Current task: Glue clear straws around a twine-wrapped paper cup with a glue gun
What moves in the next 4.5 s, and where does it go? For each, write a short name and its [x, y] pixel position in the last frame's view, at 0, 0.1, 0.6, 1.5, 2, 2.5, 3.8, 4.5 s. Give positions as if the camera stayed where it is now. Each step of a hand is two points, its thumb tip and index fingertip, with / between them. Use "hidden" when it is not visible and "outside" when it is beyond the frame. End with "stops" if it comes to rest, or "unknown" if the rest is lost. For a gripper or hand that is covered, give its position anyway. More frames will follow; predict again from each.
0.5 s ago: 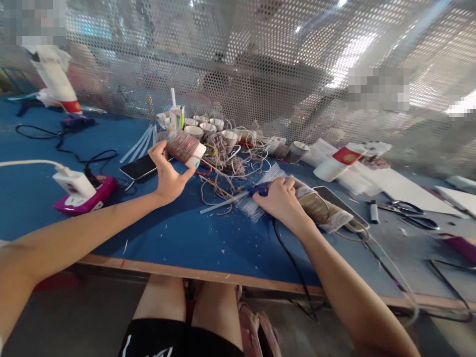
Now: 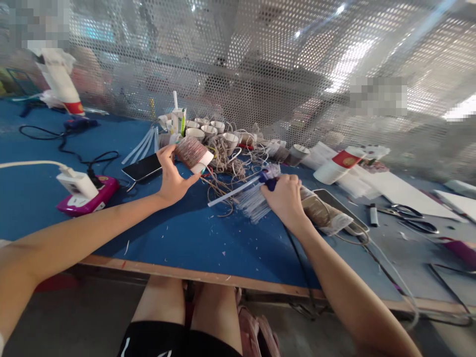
twine-wrapped paper cup: [195, 155] [196, 156] [209, 166] [208, 165] [208, 165] [204, 167] [213, 171] [215, 174]
blue hot glue gun: [270, 179] [273, 170] [253, 192] [262, 190] [259, 184] [247, 197] stops
left hand: [203, 173]/[176, 146] [204, 174]/[179, 147] [212, 185]/[195, 154] [211, 184]/[192, 153] [209, 185]/[192, 152] [210, 182]/[196, 152] [210, 192]/[202, 152] [212, 196]/[206, 159]
right hand: [261, 184]/[269, 179] [263, 177]/[267, 177] [233, 194]/[246, 195] [239, 189]/[247, 193] [245, 185]/[255, 191] [235, 201]/[247, 176] [251, 188]/[253, 192] [231, 199]/[252, 177]

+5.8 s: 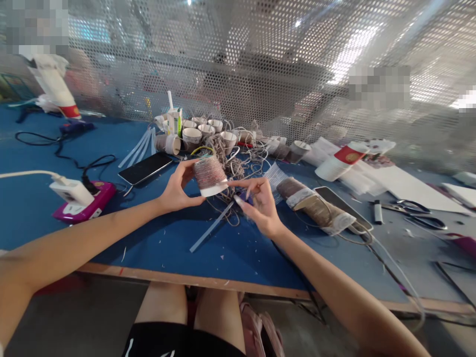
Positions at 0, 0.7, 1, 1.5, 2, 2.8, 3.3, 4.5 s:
twine-wrapped paper cup: [210, 176] [221, 185] [218, 187] [200, 164] [193, 159] [193, 159] [203, 168] [204, 167]
blue hot glue gun: [246, 198] [246, 198] [246, 198] [247, 201] [251, 198] [281, 165] [263, 179] [255, 186]
left hand: [207, 198]/[200, 163] [207, 211]/[214, 169] [209, 208]/[212, 165] [203, 181]/[186, 151] [201, 177]/[179, 149] [201, 177]/[179, 149] [208, 186]/[193, 154] [207, 186]/[192, 155]
right hand: [236, 198]/[249, 194] [221, 209]/[239, 186] [218, 208]/[239, 187] [243, 212]/[253, 200] [246, 198]/[253, 196] [263, 167]/[276, 170] [247, 179]/[249, 194] [233, 189]/[247, 206]

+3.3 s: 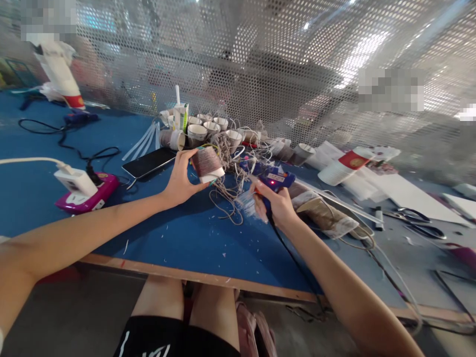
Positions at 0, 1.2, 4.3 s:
blue hot glue gun: [271, 178] [262, 185] [275, 194]
right hand: [253, 178]/[254, 193] [239, 188]/[251, 205] [267, 177]/[262, 186]

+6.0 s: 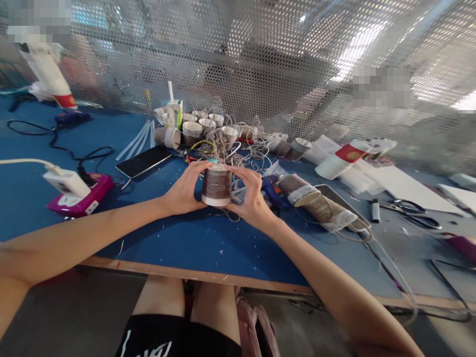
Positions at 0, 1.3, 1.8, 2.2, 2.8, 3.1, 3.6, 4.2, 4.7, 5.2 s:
twine-wrapped paper cup: [216, 186] [196, 156] [197, 156] [201, 160] stops
blue hot glue gun: [271, 189] [266, 184] [286, 164] [263, 180] [252, 186] [257, 184] [262, 181] [260, 184] [253, 188] [253, 188]
left hand: [216, 203]/[214, 164] [205, 176]/[180, 142] [205, 177]/[184, 145] [208, 180]/[192, 145] [209, 181]/[194, 147] [208, 181]/[191, 146] [207, 181]/[189, 147] [207, 179]/[191, 143] [208, 180]/[192, 146] [206, 181]/[191, 148]
right hand: [216, 203]/[233, 166] [259, 194]/[272, 182] [274, 168]/[274, 165] [236, 185]/[244, 196] [228, 189]/[237, 202] [232, 189]/[244, 200] [239, 189]/[247, 194] [258, 190]/[271, 179] [227, 208]/[225, 201] [249, 183]/[253, 178]

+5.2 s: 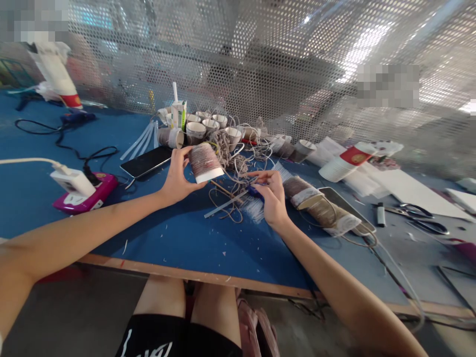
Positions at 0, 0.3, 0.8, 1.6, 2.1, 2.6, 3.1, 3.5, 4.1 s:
twine-wrapped paper cup: [206, 163] [208, 164] [209, 167] [214, 161] [218, 156] [215, 156] [209, 151] [206, 149] [210, 154]
blue hot glue gun: [257, 191] [257, 191] [257, 191] [257, 191] [257, 191] [257, 191] [261, 188] [278, 169] [267, 178]
left hand: [209, 182]/[195, 149] [210, 184]/[196, 150] [209, 191]/[196, 152] [216, 180]/[204, 140] [219, 175]/[210, 139] [216, 172]/[207, 142] [217, 169]/[196, 139] [213, 168]/[190, 140] [217, 168]/[199, 142]
right hand: [253, 185]/[256, 180] [242, 198]/[246, 186] [253, 185]/[256, 179] [212, 176]/[220, 146] [239, 185]/[241, 175] [250, 175]/[250, 171] [255, 198]/[266, 188] [271, 174]/[271, 172] [243, 177]/[248, 187]

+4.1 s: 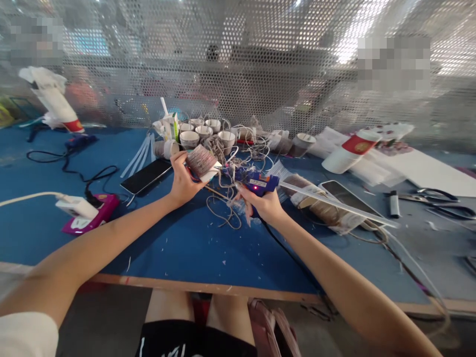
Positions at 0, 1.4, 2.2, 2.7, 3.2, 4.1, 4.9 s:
twine-wrapped paper cup: [203, 164] [205, 166] [206, 164] [208, 166] [210, 168] [221, 186] [190, 151]
left hand: [213, 175]/[191, 154] [215, 182]/[189, 157] [211, 178]/[194, 152] [212, 181]/[193, 155] [214, 187]/[198, 157] [216, 206]/[216, 165] [200, 167]/[174, 150]
right hand: [234, 186]/[242, 194] [241, 189]/[249, 196] [229, 207]/[223, 196] unknown

